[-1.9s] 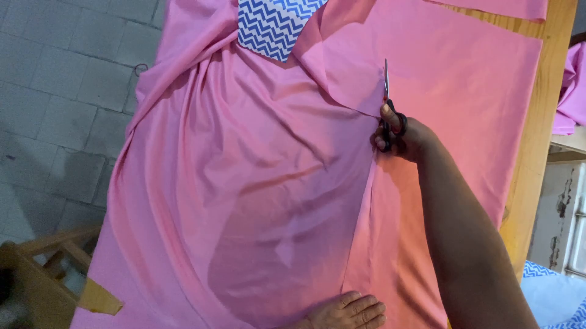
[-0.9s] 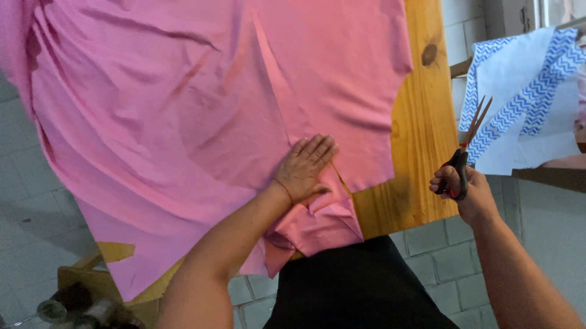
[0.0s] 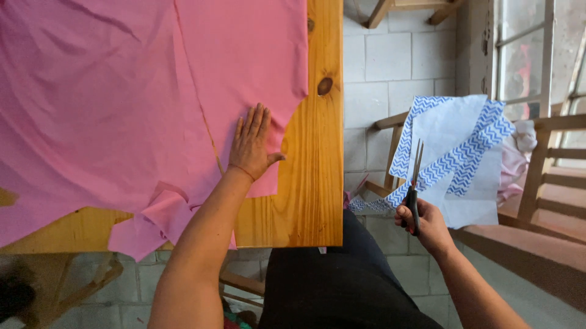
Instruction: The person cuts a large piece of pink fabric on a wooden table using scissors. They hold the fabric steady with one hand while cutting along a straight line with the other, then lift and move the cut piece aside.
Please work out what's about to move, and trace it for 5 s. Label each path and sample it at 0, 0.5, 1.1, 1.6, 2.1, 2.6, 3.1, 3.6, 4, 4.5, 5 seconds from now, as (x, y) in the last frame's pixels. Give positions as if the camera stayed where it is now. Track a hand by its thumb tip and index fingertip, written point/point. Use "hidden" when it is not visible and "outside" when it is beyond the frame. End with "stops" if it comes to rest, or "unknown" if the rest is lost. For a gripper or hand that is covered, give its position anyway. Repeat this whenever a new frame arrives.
black-handled scissors: (413, 190) (416, 114) (420, 56) outside outside outside outside outside outside outside outside
large pink fabric: (169, 55) (173, 39) (170, 30) (178, 30) (197, 2) stops
left hand: (290, 158)/(271, 110) (319, 121)/(293, 72) (327, 116)/(300, 66) (334, 101)/(295, 57) (325, 10)/(275, 7) outside outside outside outside outside outside
right hand: (396, 204)/(400, 208) (412, 134)/(417, 140) (418, 79)/(426, 87) outside/(449, 1) outside outside outside outside outside outside outside

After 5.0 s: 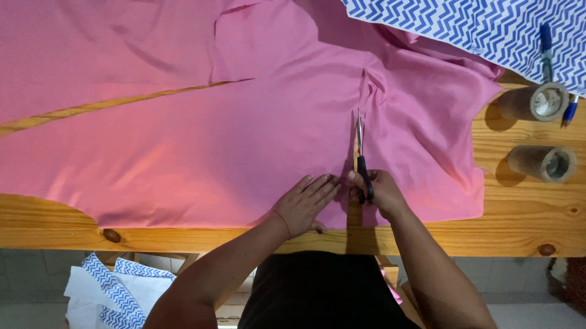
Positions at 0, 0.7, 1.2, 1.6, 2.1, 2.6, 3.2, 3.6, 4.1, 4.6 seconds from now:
black-handled scissors: (361, 157) (357, 143) (358, 132) (360, 124) (359, 119) (359, 111) (362, 107) (367, 132) (395, 121) (396, 112)
left hand: (327, 236)/(338, 188) (321, 251)/(339, 208) (321, 249)/(339, 209) (321, 250)/(339, 209) (321, 250)/(339, 209) (321, 249)/(338, 209) (321, 251)/(338, 208) (321, 249)/(339, 208) (362, 167)/(355, 115) (364, 166)/(358, 115)
right hand: (347, 171)/(354, 186) (341, 155)/(349, 173) (342, 141)/(350, 160) (346, 133)/(353, 155) (344, 129)/(352, 150) (345, 118)/(353, 140) (348, 115)/(352, 138) (357, 140)/(362, 165) (392, 134)/(403, 152) (396, 125)/(410, 139)

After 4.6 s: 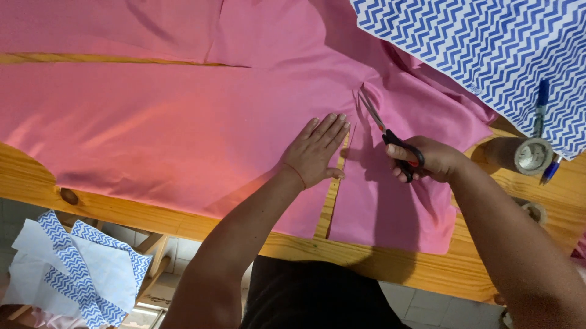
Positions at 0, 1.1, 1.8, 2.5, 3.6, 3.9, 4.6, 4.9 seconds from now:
black-handled scissors: (385, 133) (392, 131) (399, 104) (396, 93) (399, 93) (398, 93) (395, 92) (391, 91)
right hand: (383, 146)/(394, 163) (387, 146)/(398, 166) (401, 136)/(437, 124) (411, 118)/(429, 109) (415, 114)/(423, 104) (413, 114)/(427, 106) (411, 115)/(426, 102) (406, 115)/(421, 105)

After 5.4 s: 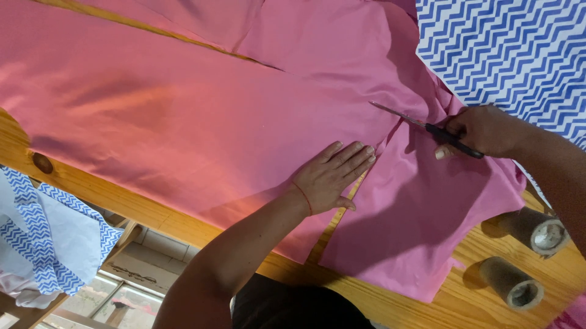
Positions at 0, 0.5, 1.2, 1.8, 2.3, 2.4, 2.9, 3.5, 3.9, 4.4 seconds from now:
black-handled scissors: (426, 126) (422, 124) (423, 123) (420, 120) (415, 118) (415, 117) (411, 115) (407, 113) (403, 111) (401, 108)
right hand: (436, 155)/(449, 146) (433, 154)/(453, 146) (434, 154)/(458, 145) (430, 148)/(450, 143) (426, 146)/(450, 142) (428, 147)/(447, 142) (427, 139)/(447, 139) (418, 141)/(444, 139) (415, 140)/(439, 134) (414, 138)/(442, 132)

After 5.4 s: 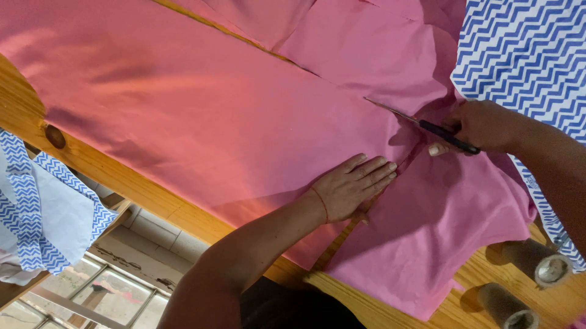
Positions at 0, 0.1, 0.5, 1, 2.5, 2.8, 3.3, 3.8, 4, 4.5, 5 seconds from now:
black-handled scissors: (419, 122) (420, 123) (415, 119) (409, 116) (394, 108) (389, 105) (385, 103) (381, 99) (380, 99) (376, 98) (372, 97)
right hand: (430, 152)/(461, 146) (431, 153)/(456, 148) (424, 149)/(453, 144) (419, 147)/(444, 142) (403, 139)/(429, 131) (398, 137)/(420, 129) (395, 136)/(420, 126) (393, 131)/(416, 122) (392, 131)/(412, 120) (390, 130)/(408, 120) (384, 129)/(405, 119)

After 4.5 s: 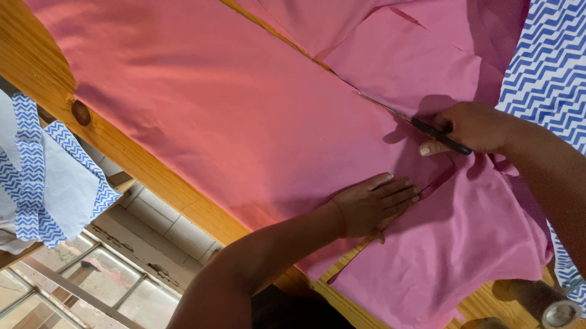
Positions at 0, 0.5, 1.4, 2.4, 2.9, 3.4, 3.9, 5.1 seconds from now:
black-handled scissors: (411, 121) (407, 120) (401, 116) (393, 112) (390, 109) (422, 93) (447, 284) (341, 308)
large pink fabric: (318, 101) (318, 101) (318, 101) (318, 101) (318, 101) (318, 103) (305, 114) (305, 114)
left hand: (387, 243)/(415, 198) (387, 242)/(417, 199) (384, 243)/(417, 199) (385, 244)/(416, 198) (384, 244)/(418, 197) (392, 239)/(420, 199) (360, 239)/(398, 210) (277, 294)/(328, 277)
right hand: (421, 155)/(440, 147) (415, 153)/(436, 146) (408, 150)/(426, 142) (400, 145)/(420, 139) (396, 143)/(423, 138) (412, 126)/(436, 126) (424, 315)/(456, 305) outside

